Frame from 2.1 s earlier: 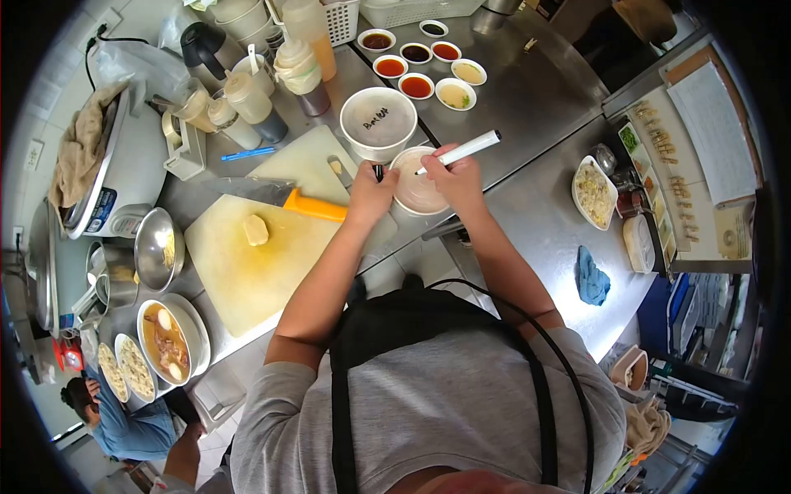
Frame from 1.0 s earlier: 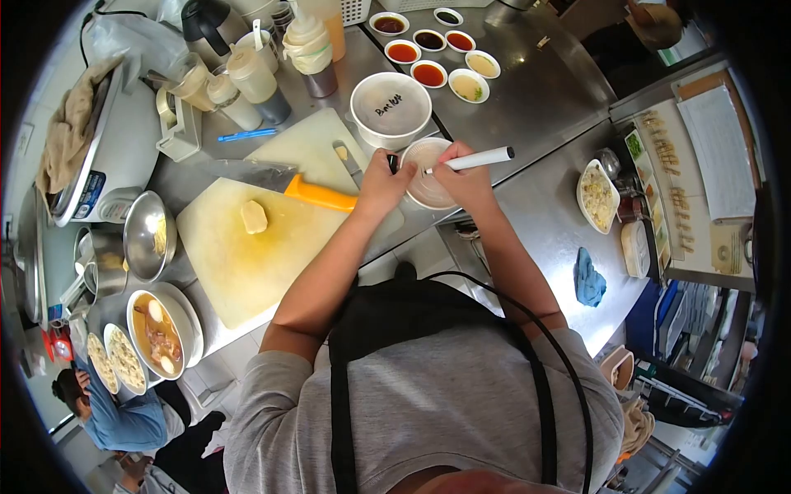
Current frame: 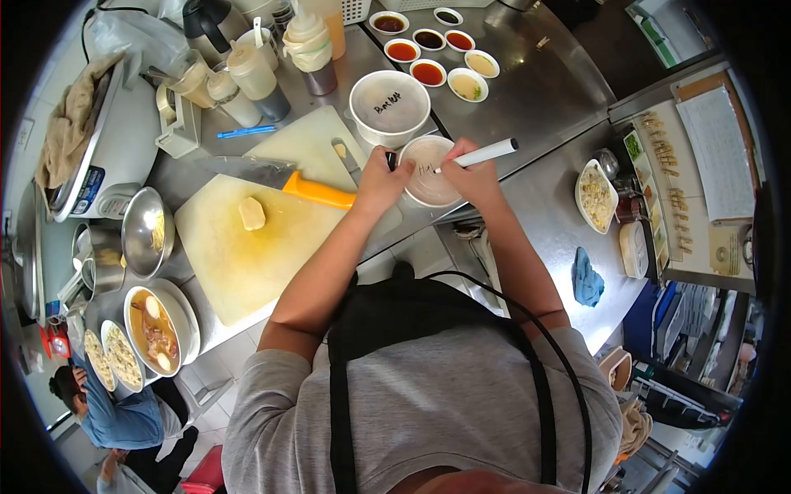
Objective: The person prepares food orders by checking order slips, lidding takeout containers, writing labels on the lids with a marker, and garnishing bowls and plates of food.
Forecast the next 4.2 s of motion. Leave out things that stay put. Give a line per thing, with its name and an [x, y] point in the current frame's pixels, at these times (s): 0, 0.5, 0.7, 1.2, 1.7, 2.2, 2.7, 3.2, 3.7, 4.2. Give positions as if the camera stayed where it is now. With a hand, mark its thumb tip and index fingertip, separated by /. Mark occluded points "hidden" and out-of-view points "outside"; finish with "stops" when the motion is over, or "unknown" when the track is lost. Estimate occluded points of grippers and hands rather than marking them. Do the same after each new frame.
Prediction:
white marker pen: [482, 154] [480, 154] [488, 151] [488, 156] [581, 166] [438, 116] [160, 169] hidden hidden hidden
black marker cap: [391, 161] [391, 161] [391, 160] [391, 160] [355, 98] [349, 141] [168, 208] hidden hidden hidden
small white lidded takeout container: [433, 172] [434, 171] [434, 171] [434, 171] [416, 88] [397, 79] stops
left hand: [410, 162]/[395, 162] [410, 162]/[395, 160] [408, 160]/[396, 158] [410, 163]/[396, 162] [389, 93]/[382, 98] [370, 143]/[351, 139] [186, 198]/[153, 181] [117, 387]/[116, 382] [142, 361]/[149, 344] [140, 359]/[150, 346]
right hand: [443, 163]/[449, 163] [445, 163]/[452, 162] [451, 162]/[458, 161] [453, 162]/[458, 163] [551, 138]/[554, 138] [377, 121]/[394, 116] [119, 165]/[140, 164] [148, 54]/[171, 35] [126, 266]/[130, 263] [155, 315]/[159, 290]

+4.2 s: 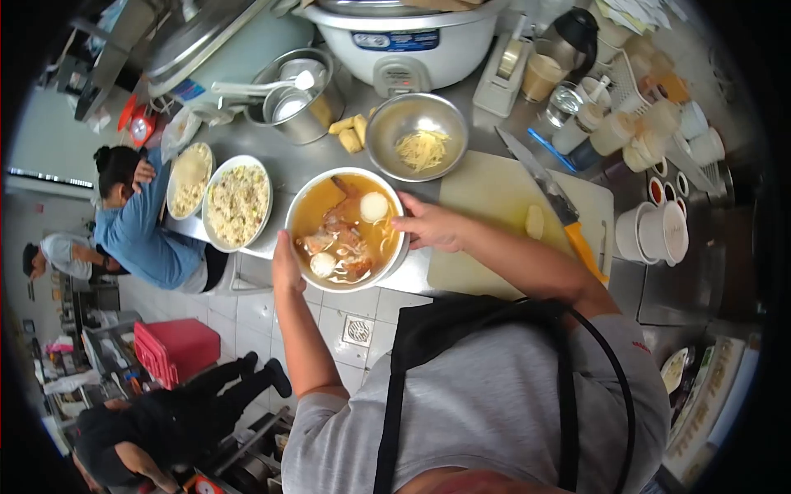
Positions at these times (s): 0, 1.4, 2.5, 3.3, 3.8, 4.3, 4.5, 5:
white bowl of soup: [346, 230] [672, 341] [693, 310] stops
round white underplate: [358, 238] [651, 333] [676, 306] stops
left hand: [281, 231]/[299, 227] [672, 293]/[663, 296] [696, 276]/[689, 276] [701, 279]/[693, 284] stops
right hand: [389, 222]/[390, 197] [689, 363]/[677, 345] [715, 346]/[715, 344] [706, 354]/[706, 355] [715, 330]/[715, 323] [711, 322]/[710, 320] [720, 344]/[719, 343] [704, 383]/[702, 383]

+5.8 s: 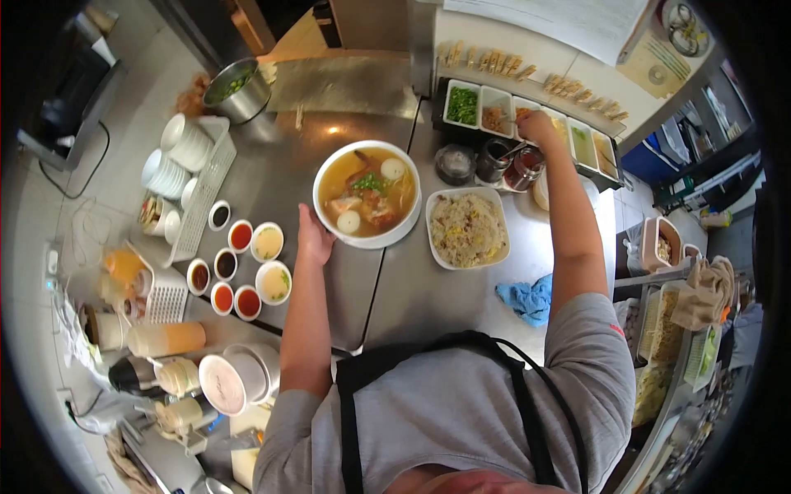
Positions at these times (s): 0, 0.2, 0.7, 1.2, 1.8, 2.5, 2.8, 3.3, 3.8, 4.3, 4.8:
blue cleaning cloth: [525, 299] [525, 299] [525, 299] [525, 299] [532, 302] [460, 297] [430, 259] [624, 301] [627, 271] [628, 242] [534, 341]
square white plate of fried rice: [468, 227] [468, 227] [468, 227] [468, 227] [476, 227] [517, 229] stops
small metal garnish spoon: [509, 120] [496, 111] [437, 130] [501, 117] stops
left hand: [302, 205]/[329, 198] [301, 207]/[327, 199] [308, 230]/[328, 218] [320, 244]/[330, 238] [449, 257]/[442, 239] [426, 250]/[426, 239] [316, 255]/[316, 247] [348, 248]/[344, 238] [535, 394]/[541, 382] [495, 350]/[498, 338] [310, 216]/[316, 205]
right hand: [519, 127]/[520, 127] [515, 120]/[508, 116] [454, 142]/[443, 137] [513, 122]/[516, 124] [530, 319]/[526, 303] [478, 307]/[468, 302] [414, 271]/[408, 267] [620, 310]/[624, 303] [627, 269]/[624, 269] [624, 215]/[625, 215] [538, 364]/[530, 359]

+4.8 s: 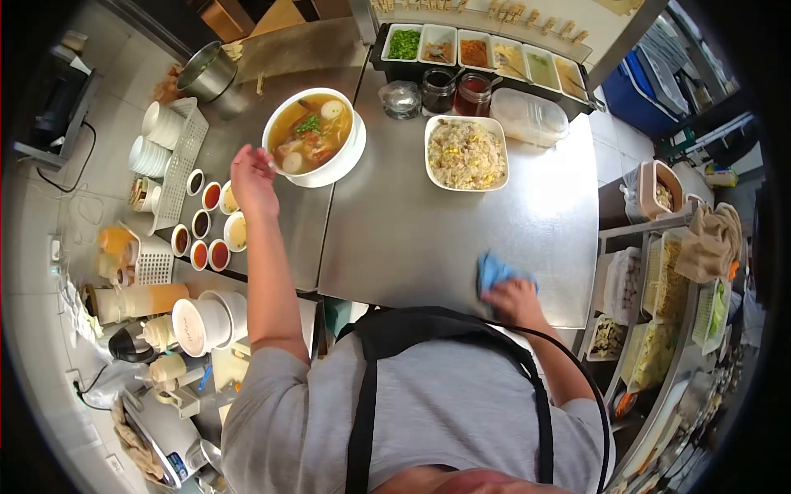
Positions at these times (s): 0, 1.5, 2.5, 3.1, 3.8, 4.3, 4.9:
round white underplate: [325, 151] [326, 151] [313, 144] [314, 138] [305, 144] [312, 138] [318, 139]
blue cleaning cloth: [499, 274] [352, 195] [378, 151] [375, 149] [314, 198] [379, 166] [365, 168]
left hand: [242, 155]/[250, 146] [276, 165]/[282, 165] [312, 159]/[318, 163] [320, 153]/[333, 159] [275, 196]/[285, 193] [243, 156]/[242, 159] [259, 89]/[247, 91]
right hand: [506, 301]/[494, 295] [344, 188]/[350, 170] [364, 131]/[360, 118] [362, 135]/[359, 122] [293, 188]/[290, 177] [367, 162]/[372, 141] [354, 175]/[353, 154]

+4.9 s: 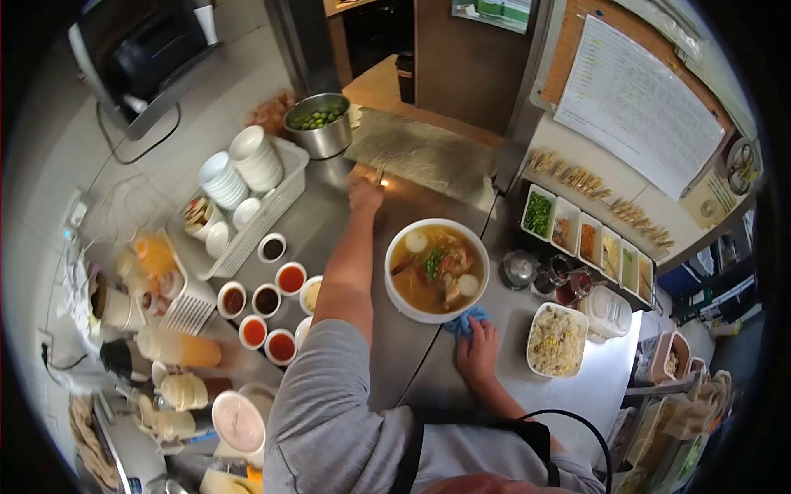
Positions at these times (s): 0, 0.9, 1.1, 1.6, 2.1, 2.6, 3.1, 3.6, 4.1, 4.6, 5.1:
blue cleaning cloth: [465, 324] [467, 353] [478, 389] stops
wooden clothespin: [379, 175] [397, 281] [441, 341] [499, 389] [537, 336] [545, 284] [553, 292] [538, 288] [642, 222] [611, 204] hidden
left hand: [382, 186]/[365, 180] [393, 306]/[394, 305] [432, 360]/[431, 357] [486, 401]/[486, 395] [436, 382]/[432, 374] [430, 374]/[428, 367] [149, 36]/[134, 32] unknown
right hand: [466, 338]/[473, 319] [478, 379]/[481, 365] [487, 402]/[494, 383] [516, 390]/[509, 382] [564, 329]/[555, 323] [579, 275]/[568, 279] [578, 284]/[570, 284] [564, 277]/[557, 278] [647, 226]/[647, 223] [614, 204]/[615, 200] [614, 192]/[614, 184]

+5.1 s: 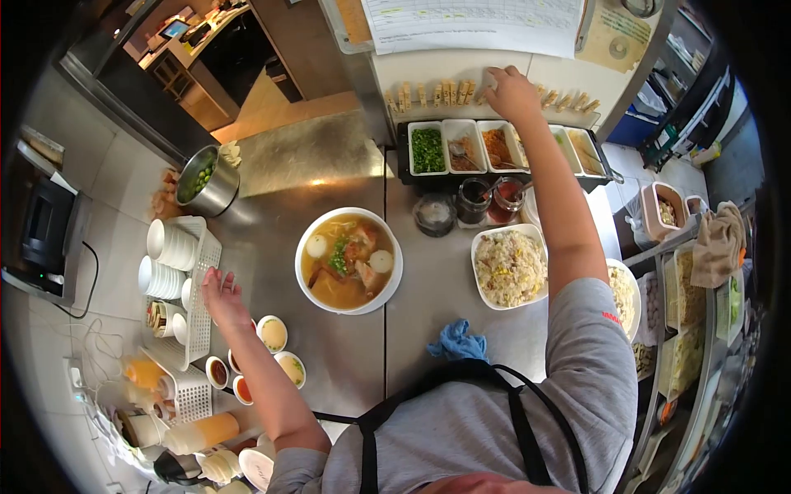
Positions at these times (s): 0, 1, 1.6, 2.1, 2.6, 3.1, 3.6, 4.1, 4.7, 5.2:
white bowl of soup: [347, 261] [348, 258] [321, 248] [293, 215] stops
round white underplate: [355, 269] [356, 269] [330, 261] [301, 230] stops
wooden clothespin: [482, 91] [409, 245] [390, 235] [353, 201] [347, 197] stops
white paper order slip: hidden hidden hidden hidden [282, 273] [329, 304] [331, 305] [330, 304] [332, 299] [307, 297]
left hand: [209, 274]/[211, 268] [302, 281]/[318, 280] unknown
right hand: [491, 85]/[489, 77] [414, 237]/[419, 239] [355, 271]/[372, 245] [318, 230]/[334, 211] [316, 268]/[318, 245] [350, 297]/[339, 280] [361, 288]/[355, 289] [379, 276]/[375, 276] stops

